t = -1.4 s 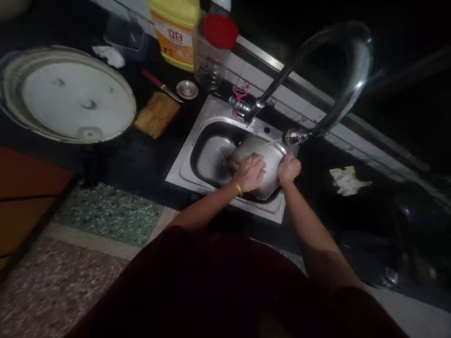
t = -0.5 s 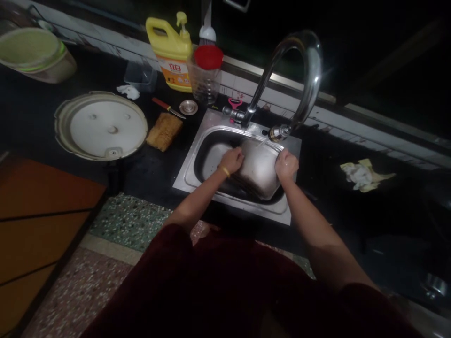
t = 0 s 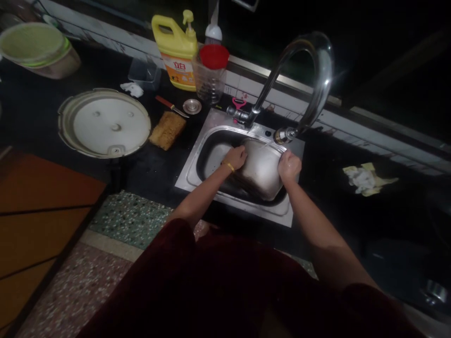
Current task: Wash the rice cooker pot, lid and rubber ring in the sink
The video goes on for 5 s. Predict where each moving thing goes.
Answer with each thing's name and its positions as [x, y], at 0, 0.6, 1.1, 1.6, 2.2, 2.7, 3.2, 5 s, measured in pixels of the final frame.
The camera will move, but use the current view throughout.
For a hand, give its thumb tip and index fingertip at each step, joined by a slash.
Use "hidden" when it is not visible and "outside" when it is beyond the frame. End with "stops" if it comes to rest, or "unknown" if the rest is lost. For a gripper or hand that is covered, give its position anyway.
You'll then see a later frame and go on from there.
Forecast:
metal cooker pot: [262, 171] [262, 169] [260, 166] [262, 170] [256, 164] [258, 166] [268, 171] [253, 165]
left hand: [245, 158]/[244, 162] [246, 160]/[245, 164] [254, 169]/[250, 172] [252, 159]/[249, 161] [242, 142]/[245, 140] [253, 152]/[256, 147] [248, 147]/[248, 148] [259, 171]/[258, 170]
right hand: [290, 150]/[283, 158] [291, 150]/[282, 159] [292, 150]/[283, 159] [291, 153]/[285, 163] [274, 146]/[273, 149] [276, 146]/[274, 159] [267, 176]/[277, 185] [277, 156]/[277, 157]

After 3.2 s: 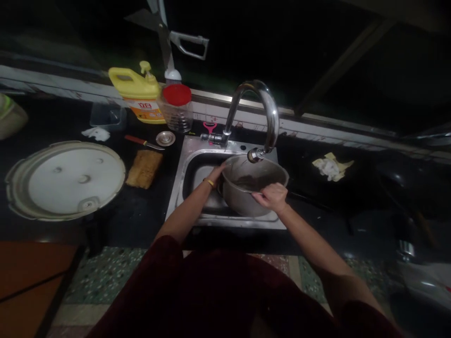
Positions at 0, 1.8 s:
metal cooker pot: [252, 185] [237, 182]
left hand: [229, 167]/[229, 166] [245, 185]/[243, 185]
right hand: [252, 191]/[263, 196] [256, 169]/[257, 169]

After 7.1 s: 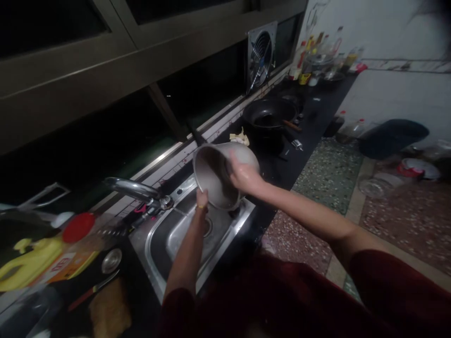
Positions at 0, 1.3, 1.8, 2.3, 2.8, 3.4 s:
metal cooker pot: [224, 175] [268, 149] stops
round cooker lid with black handle: outside outside outside outside [113, 323] [196, 233]
brown rectangular sponge: [110, 310] [110, 310] [110, 310] [110, 310] [153, 263] [184, 229]
left hand: [206, 184]/[207, 183] [184, 238]/[185, 235] unknown
right hand: [232, 178]/[229, 154] [245, 197]/[238, 192] [192, 277]/[185, 275] [194, 308]/[187, 311] [186, 306]/[186, 314] [225, 241]/[229, 243]

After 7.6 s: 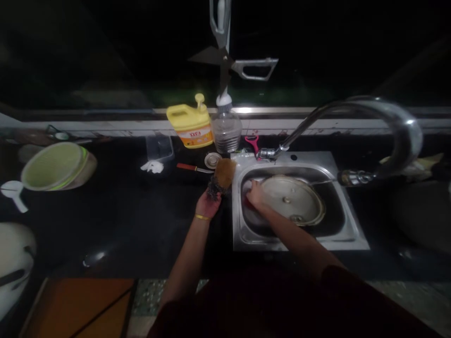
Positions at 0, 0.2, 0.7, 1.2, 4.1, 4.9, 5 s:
round cooker lid with black handle: [291, 200] [291, 200] [291, 200] [291, 200] [373, 250] [385, 232] [397, 229]
dark scouring pad: hidden [216, 192] [211, 194] [212, 195] [309, 189] [341, 203] [335, 200]
red plastic jar lid: hidden hidden [249, 165] [220, 122] stops
right hand: [247, 192]/[247, 182] [250, 200]/[247, 196] [256, 160]/[253, 160] [254, 137]/[251, 133] [336, 264]/[335, 263] [343, 252]/[332, 249] [345, 251]/[335, 249]

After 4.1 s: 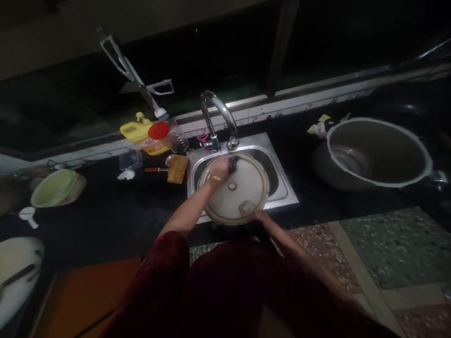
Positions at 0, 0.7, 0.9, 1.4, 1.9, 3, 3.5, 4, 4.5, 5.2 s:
round cooker lid with black handle: [235, 188] [243, 174] [250, 170] [255, 168] hidden [268, 161] [252, 173] [259, 172] [267, 166] [260, 165]
dark scouring pad: [233, 164] [259, 170] [254, 168] [227, 156] [239, 156] [232, 170] [231, 158] [237, 167] [254, 179] [263, 179]
left hand: [231, 163]/[231, 165] [256, 168]/[258, 166] [257, 171]/[259, 169] [227, 157]/[226, 152] [234, 156]/[237, 152] [230, 170]/[232, 167] [231, 165]/[235, 162] [228, 167]/[234, 169] [249, 179]/[255, 178] [264, 182]/[267, 179]
right hand: [252, 215]/[252, 215] [253, 204]/[250, 205] [254, 203]/[251, 204] [256, 204]/[250, 200] unknown

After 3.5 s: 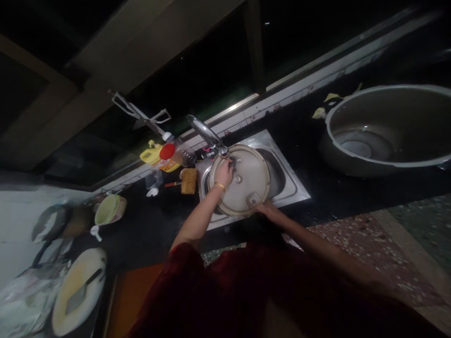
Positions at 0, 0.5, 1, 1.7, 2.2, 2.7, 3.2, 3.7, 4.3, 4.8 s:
round cooker lid with black handle: [240, 179] [245, 178] [251, 172] [245, 171] [244, 172] [244, 181] [242, 179] [249, 172] [248, 177] [247, 180]
dark scouring pad: [232, 164] [239, 171] [257, 181] [263, 181] [262, 171] [257, 189] [259, 177] [247, 183] [242, 160] hidden
left hand: [233, 171]/[237, 167] [230, 173]/[237, 174] [252, 182]/[258, 180] [264, 184]/[268, 180] [265, 177]/[261, 173] [265, 187]/[259, 188] [261, 181]/[257, 183] [252, 179]/[245, 183] [251, 159]/[251, 166] unknown
right hand: [255, 208]/[251, 206] [258, 209]/[253, 205] [261, 199]/[259, 198] [259, 197]/[253, 194] [251, 191]/[246, 183] [250, 200]/[246, 192] [250, 200]/[245, 192] [253, 198]/[257, 184] unknown

